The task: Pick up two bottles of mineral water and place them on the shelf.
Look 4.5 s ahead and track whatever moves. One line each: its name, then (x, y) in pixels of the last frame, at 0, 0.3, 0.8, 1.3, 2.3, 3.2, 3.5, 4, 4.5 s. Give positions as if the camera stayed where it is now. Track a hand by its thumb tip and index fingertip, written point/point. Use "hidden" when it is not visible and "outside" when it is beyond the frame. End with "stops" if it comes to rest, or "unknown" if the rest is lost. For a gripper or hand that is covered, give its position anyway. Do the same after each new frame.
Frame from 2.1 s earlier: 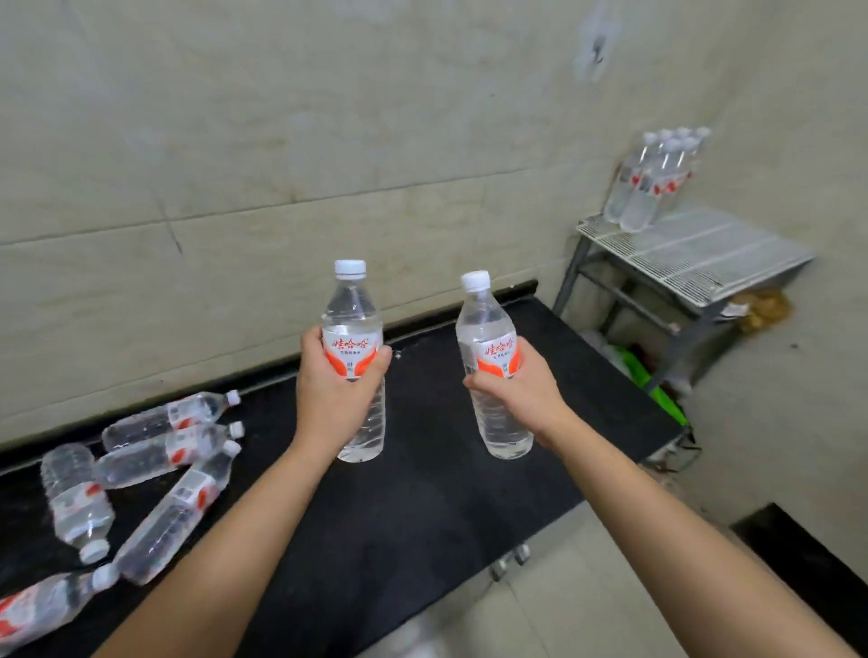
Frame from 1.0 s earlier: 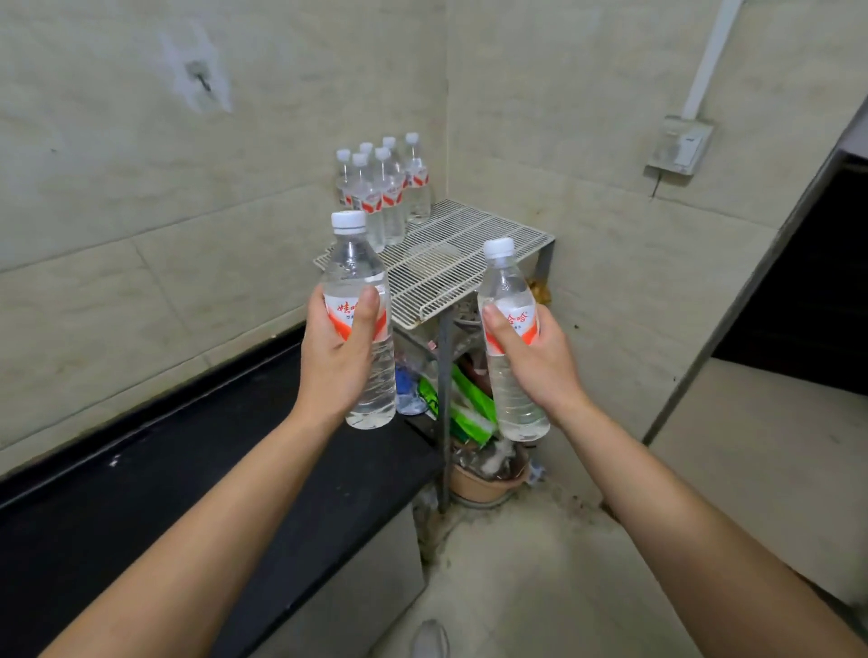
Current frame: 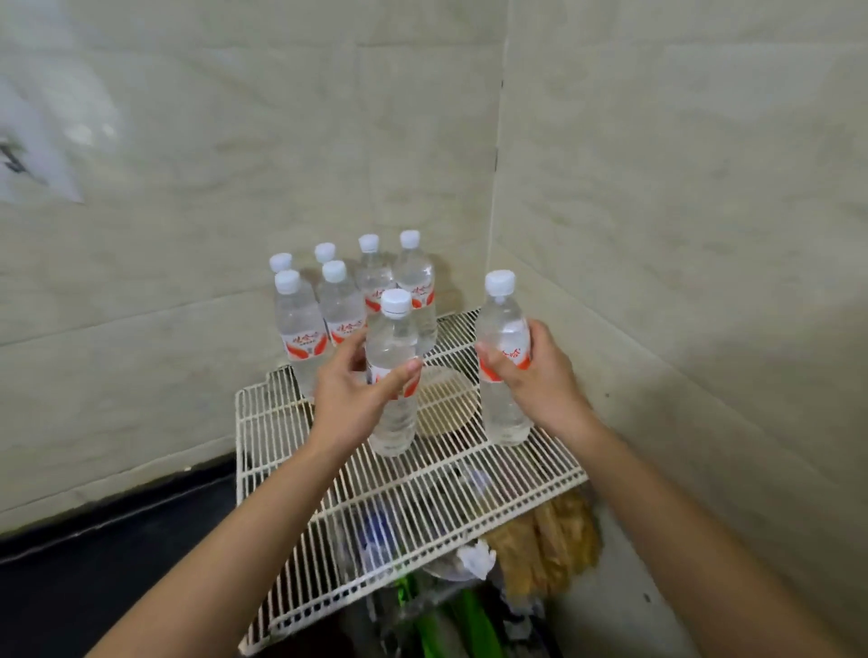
white-capped water bottle: (393, 373) (414, 354) (398, 330) (398, 330) (389, 321) (385, 311) stops
white-capped water bottle: (503, 358) (505, 321) (451, 300) (433, 312) (423, 303) stops
left hand: (420, 363)/(387, 325) (448, 340)/(413, 316) (420, 318)/(392, 283) (406, 313)/(383, 243) (391, 310)/(384, 242) outside unknown
right hand: (478, 346)/(502, 335) (478, 318)/(500, 307) (436, 299)/(445, 296) (430, 366)/(434, 318) (424, 356)/(429, 321) (234, 526)/(242, 446) outside unknown

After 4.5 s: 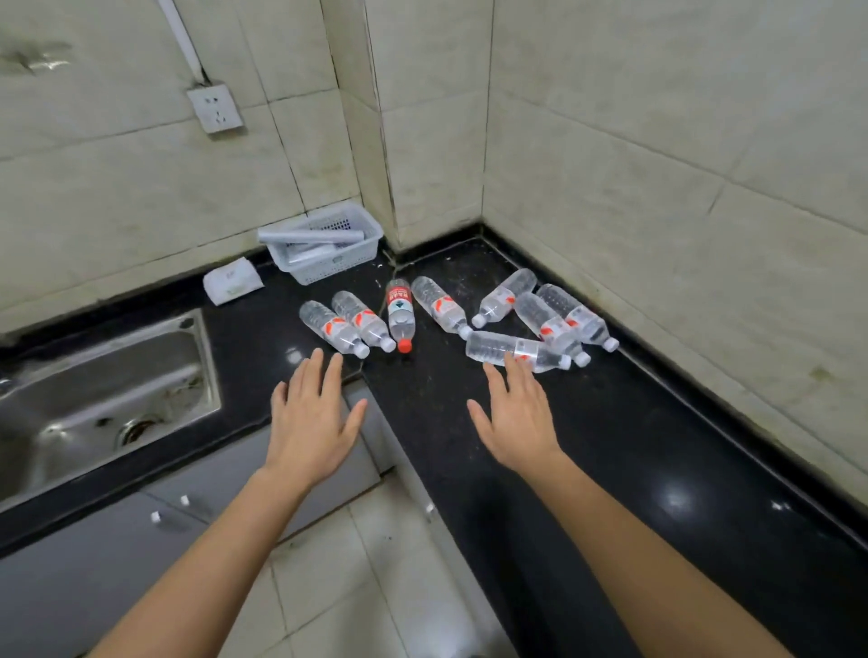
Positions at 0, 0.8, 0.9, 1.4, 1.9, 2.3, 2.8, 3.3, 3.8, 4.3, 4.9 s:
white-capped water bottle: (364, 320) (364, 320) (364, 320) (364, 320) (365, 318) (362, 342) (361, 332) (422, 273) outside hidden hidden
white-capped water bottle: (334, 328) (334, 328) (338, 332) (371, 357) (434, 377) (435, 385) (443, 374) (493, 398) outside hidden hidden
left hand: (361, 401)/(332, 364) (314, 310)/(321, 287) (324, 302)/(327, 286) (354, 332)/(348, 326) (361, 334)/(383, 307) (367, 351)/(366, 327) (367, 344)/(368, 323) (443, 303)/(453, 251) outside unknown
right hand: (473, 400)/(492, 363) (352, 344)/(368, 337) (346, 351)/(366, 341) (380, 342)/(422, 363) (422, 341)/(473, 377) (418, 363)/(476, 366) (419, 357)/(479, 351) (453, 368)/(540, 370) unknown

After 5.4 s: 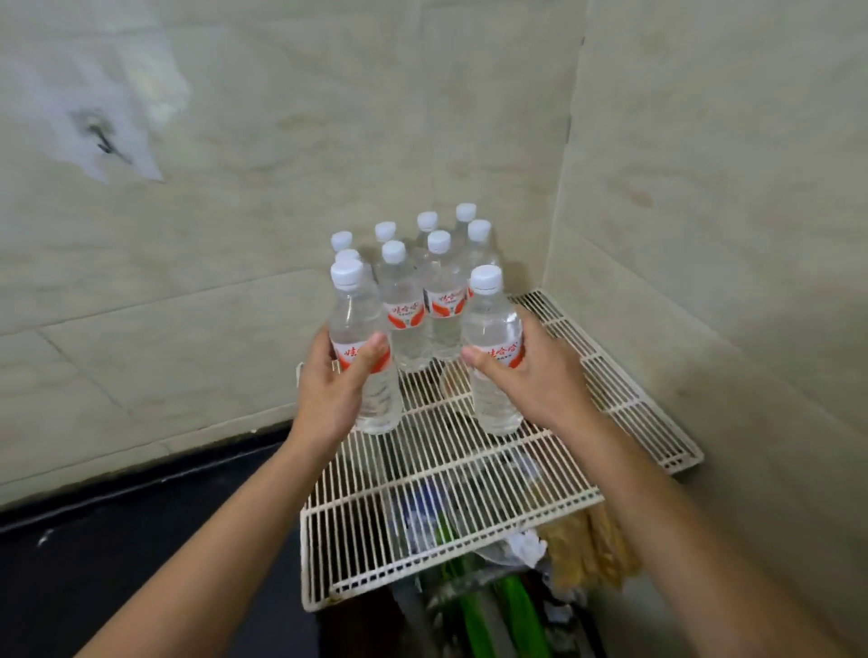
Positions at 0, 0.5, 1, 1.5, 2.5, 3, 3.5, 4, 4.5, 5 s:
white-capped water bottle: (494, 351) (454, 322) (411, 333) (415, 334) (410, 327) stops
left hand: (380, 338)/(369, 319) (380, 330)/(369, 315) (381, 341)/(368, 320) (386, 395)/(372, 359) (222, 558)/(177, 525) outside unknown
right hand: (463, 348)/(494, 308) (430, 327)/(455, 288) (391, 358)/(413, 308) (410, 389)/(430, 335) (307, 485)/(302, 420) outside outside outside outside outside

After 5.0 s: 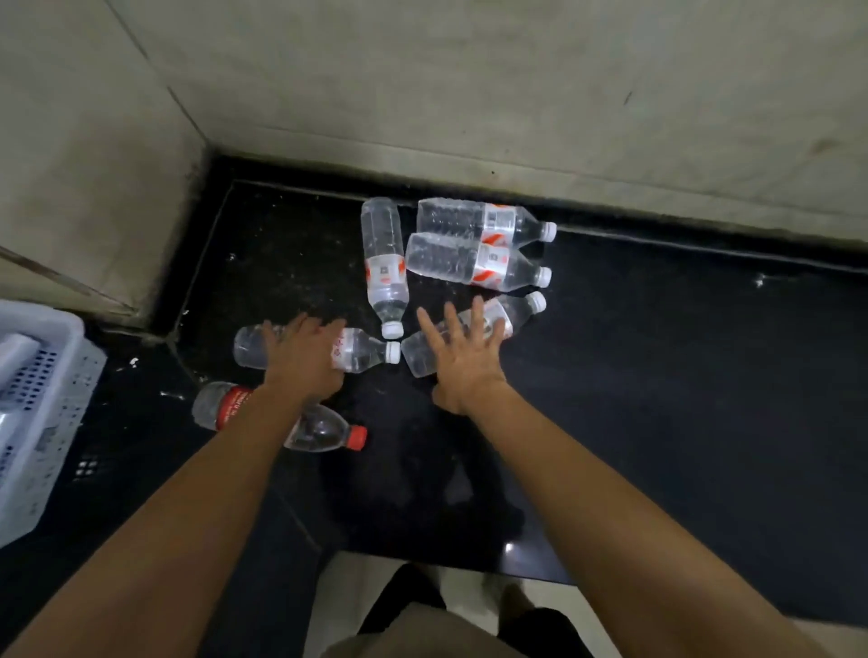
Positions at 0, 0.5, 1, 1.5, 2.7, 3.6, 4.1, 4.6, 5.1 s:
white-capped water bottle: (315, 349) (394, 362) (435, 370) (439, 379) outside outside outside outside outside
white-capped water bottle: (471, 332) (501, 377) (499, 372) (536, 446) outside outside outside outside outside
left hand: (336, 373)/(338, 321) (434, 381)/(404, 341) (450, 381)/(417, 343) (446, 409)/(424, 349) outside outside outside outside outside
right hand: (435, 382)/(428, 304) (511, 436)/(493, 383) (477, 363)/(523, 370) (514, 454)/(547, 435) outside outside outside outside outside

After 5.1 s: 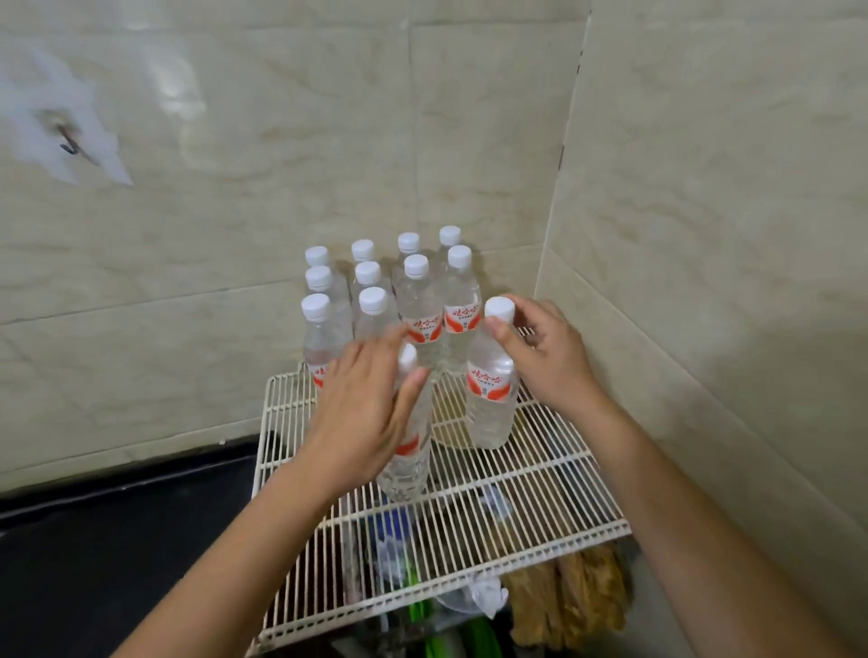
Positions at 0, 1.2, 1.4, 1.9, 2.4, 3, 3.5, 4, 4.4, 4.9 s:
white-capped water bottle: (406, 427) (429, 351) stops
white-capped water bottle: (492, 374) (480, 345) (479, 342) (475, 340) stops
left hand: (418, 366)/(409, 324) (439, 295)/(418, 273) (442, 293)/(421, 268) (440, 295)/(421, 271) (322, 323)/(288, 291) outside unknown
right hand: (490, 318)/(491, 300) (475, 296)/(466, 269) (476, 292)/(464, 267) (465, 310)/(460, 267) (447, 262)/(461, 223) outside outside outside outside outside

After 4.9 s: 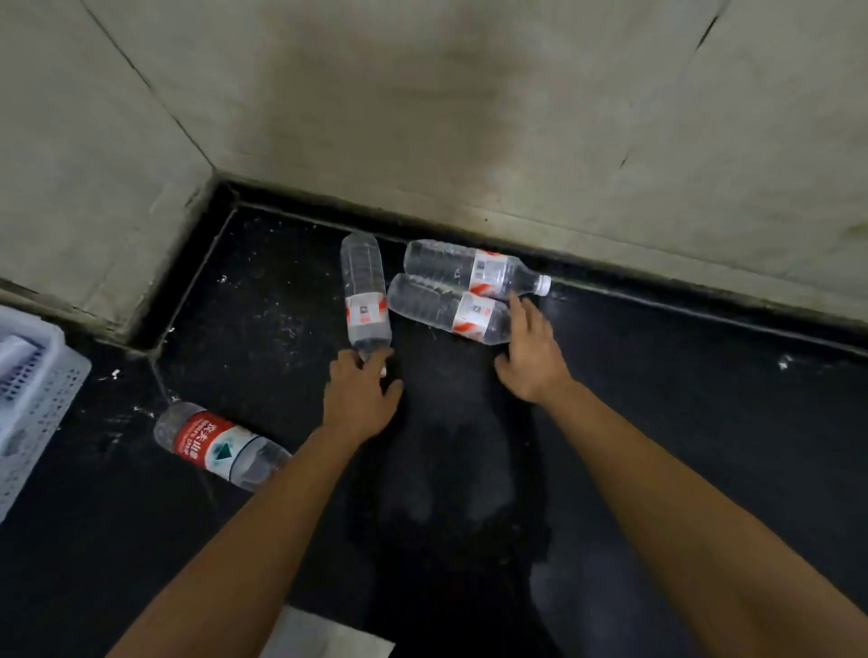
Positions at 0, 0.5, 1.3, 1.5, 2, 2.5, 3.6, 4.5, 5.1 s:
white-capped water bottle: (365, 298) (371, 308) (499, 462) (487, 465) (470, 442) outside hidden outside outside
white-capped water bottle: (454, 311) (464, 329) (620, 421) (598, 418) (646, 497) outside hidden hidden hidden
left hand: (398, 385)/(385, 353) (403, 390)/(396, 378) (526, 455)/(503, 430) (520, 466)/(486, 435) (475, 403)/(470, 402) outside unknown
right hand: (502, 360)/(516, 296) (513, 382)/(524, 332) (628, 426)/(631, 380) (580, 443)/(601, 380) (698, 449)/(699, 436) outside unknown

